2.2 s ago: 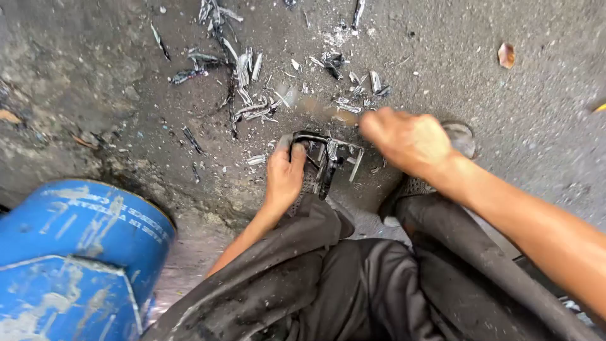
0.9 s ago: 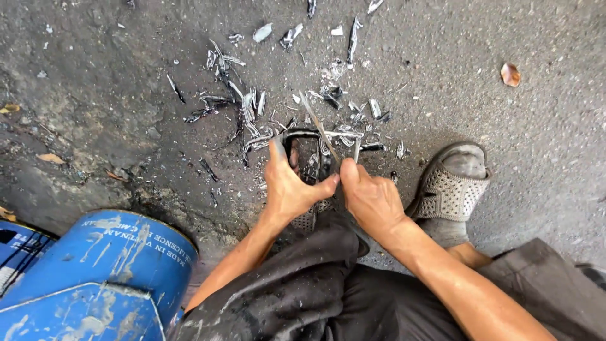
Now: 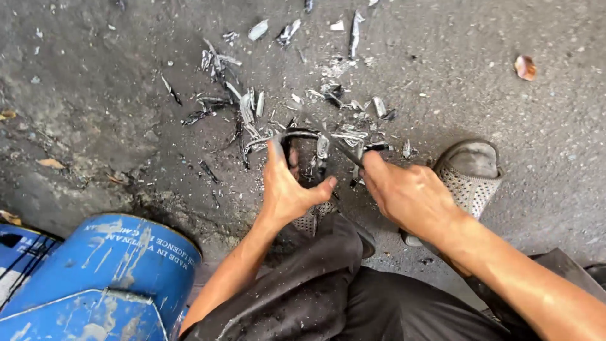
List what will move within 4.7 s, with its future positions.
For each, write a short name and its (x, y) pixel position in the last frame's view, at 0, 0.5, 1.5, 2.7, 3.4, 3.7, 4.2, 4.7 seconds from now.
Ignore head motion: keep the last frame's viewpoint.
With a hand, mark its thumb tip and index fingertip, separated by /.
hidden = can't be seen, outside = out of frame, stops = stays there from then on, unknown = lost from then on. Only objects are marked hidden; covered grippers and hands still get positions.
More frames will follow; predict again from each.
flat metal scraper blade: (343, 149) (326, 146) (365, 136) (349, 119) (354, 154) (353, 150) (356, 150) (391, 129)
paint-coated metal mixing paddle: (320, 161) (315, 167) (323, 164) (332, 168) (324, 167) (328, 167) (330, 164) (338, 170)
left hand: (334, 180)/(290, 138) (342, 185)/(289, 148) (339, 186)/(294, 142) (349, 200)/(310, 138) (331, 195)/(305, 137) (339, 198)/(303, 143) (345, 200)/(301, 139) (343, 200)/(312, 140)
right hand: (366, 180)/(378, 177) (377, 173)/(373, 164) (374, 180)/(385, 121) (359, 151)/(368, 104) (366, 195)/(380, 141) (365, 188)/(369, 140) (367, 178)/(367, 136) (395, 194)/(400, 182)

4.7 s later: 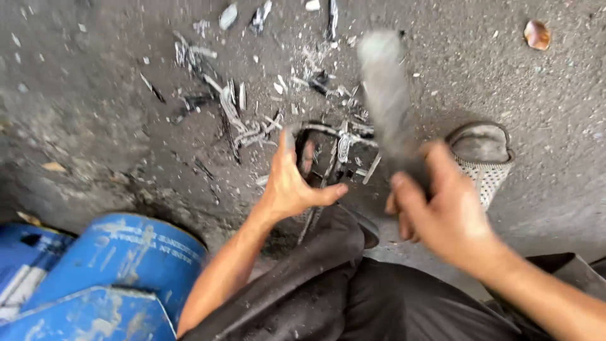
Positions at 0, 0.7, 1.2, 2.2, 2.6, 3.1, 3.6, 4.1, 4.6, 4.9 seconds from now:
flat metal scraper blade: (391, 109) (393, 94) (385, 126) (376, 115) (323, 150) (339, 164) (328, 183) (322, 171) (336, 163) (330, 192)
paint-coated metal mixing paddle: (336, 156) (347, 169) (330, 171) (306, 156) (302, 157) (309, 160) (306, 164) (301, 162) (312, 165) (309, 164)
left hand: (343, 189)/(306, 125) (354, 153)/(364, 131) (318, 146)/(314, 132) (297, 169)/(289, 155) (290, 170)/(304, 169) (317, 185)/(314, 180) (316, 187)/(311, 184) (315, 188)/(309, 173) (321, 197)/(316, 184) (318, 191)/(315, 183)
right hand: (397, 180)/(403, 167) (373, 160)/(403, 132) (394, 182)/(404, 170) (387, 178)/(397, 157) (354, 198)/(358, 172) (361, 206)/(368, 190) (353, 226)/(360, 224) (355, 230)/(353, 222) (355, 207)/(370, 205) (351, 217)/(361, 217)

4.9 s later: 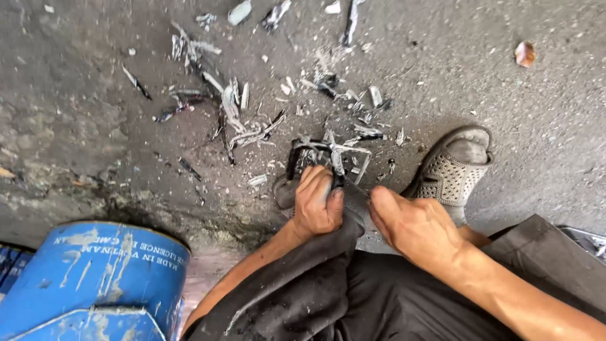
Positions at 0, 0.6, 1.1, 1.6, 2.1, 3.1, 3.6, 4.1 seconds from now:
flat metal scraper blade: (352, 189) (347, 157) (332, 166) (329, 147) (349, 147) (343, 137) (359, 152) (350, 141)
right hand: (374, 213)/(386, 213) (365, 192)/(380, 190) (362, 197)/(366, 193) (383, 166)/(378, 155) (367, 190)/(379, 182) (397, 167)/(395, 159) (376, 188)/(377, 188) (366, 179)/(368, 183)

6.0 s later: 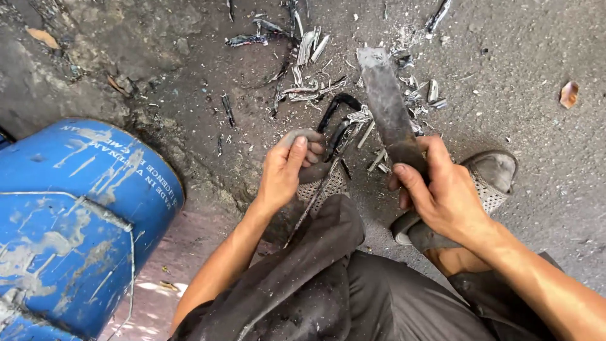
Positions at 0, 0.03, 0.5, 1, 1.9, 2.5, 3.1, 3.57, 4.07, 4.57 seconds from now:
flat metal scraper blade: (389, 112) (389, 113) (455, 74) (470, 72) (515, 63) (460, 118) (471, 83) (536, 18) (569, 21) (536, 76)
paint-coated metal mixing paddle: (343, 137) (344, 138) (361, 122) (354, 86) (370, 92) (376, 132) (343, 118) (426, 30) (438, 93) (466, 95)
left hand: (306, 141)/(318, 138) (307, 143)/(318, 138) (341, 159)/(331, 132) (362, 115)/(357, 104) (335, 163)/(334, 150) (296, 206)/(297, 185) (279, 202)/(274, 195) (333, 127)/(329, 123) (352, 149)/(344, 138) outside
right hand: (397, 170)/(407, 152) (397, 169)/(407, 154) (466, 140)/(465, 140) unknown

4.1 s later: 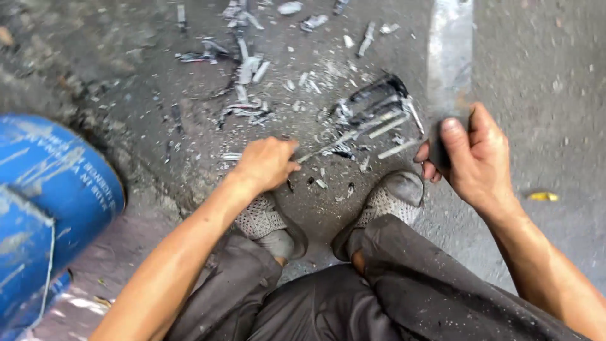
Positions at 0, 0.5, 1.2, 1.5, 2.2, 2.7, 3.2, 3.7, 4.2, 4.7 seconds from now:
flat metal scraper blade: (450, 71) (430, 110) (336, 125) (345, 136) (406, 98) (408, 105) (404, 107) (401, 107) (397, 90) (392, 83)
left hand: (296, 163)/(289, 153) (463, 43)/(443, 30) (346, 75)/(315, 87) (343, 88)/(329, 88) (344, 137)/(423, 59) (346, 133)/(409, 78) (348, 136)/(407, 82) (352, 139)/(396, 81) (384, 170)/(431, 100) (420, 159)/(423, 113)
right hand: (447, 119)/(442, 123) (429, 154)/(435, 161) (357, 173)/(371, 166) (373, 189)/(385, 183) (412, 146)/(433, 146) (413, 146)/(436, 141) (411, 147)/(433, 144) (410, 146)/(434, 143) (407, 149)/(423, 139) (409, 155)/(419, 115)

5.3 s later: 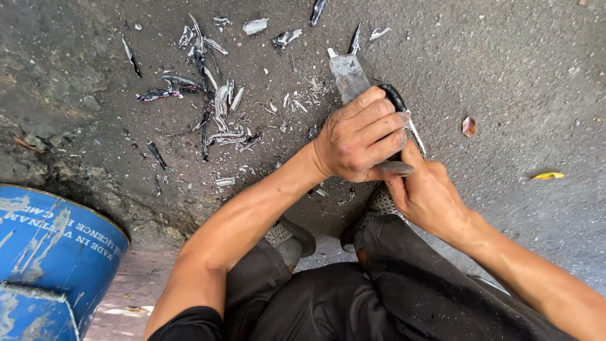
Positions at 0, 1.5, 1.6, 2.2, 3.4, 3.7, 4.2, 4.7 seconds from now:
flat metal scraper blade: (360, 99) (358, 125) (354, 125) (356, 118) (338, 140) (369, 125) (373, 123) (354, 127)
left hand: (410, 173)/(398, 132) (402, 188)/(375, 134) (401, 179)/(372, 129) (401, 183)/(377, 132) (357, 184)/(351, 157) (344, 165)/(350, 126) (338, 174)/(389, 103) (344, 171)/(361, 118)
right hand: (387, 175)/(392, 144) (387, 169)/(402, 157) (388, 169)/(401, 158) (381, 175)/(390, 156) (379, 182)/(387, 177) (396, 177)/(413, 170) (395, 157)/(420, 151) (385, 154)/(415, 140)

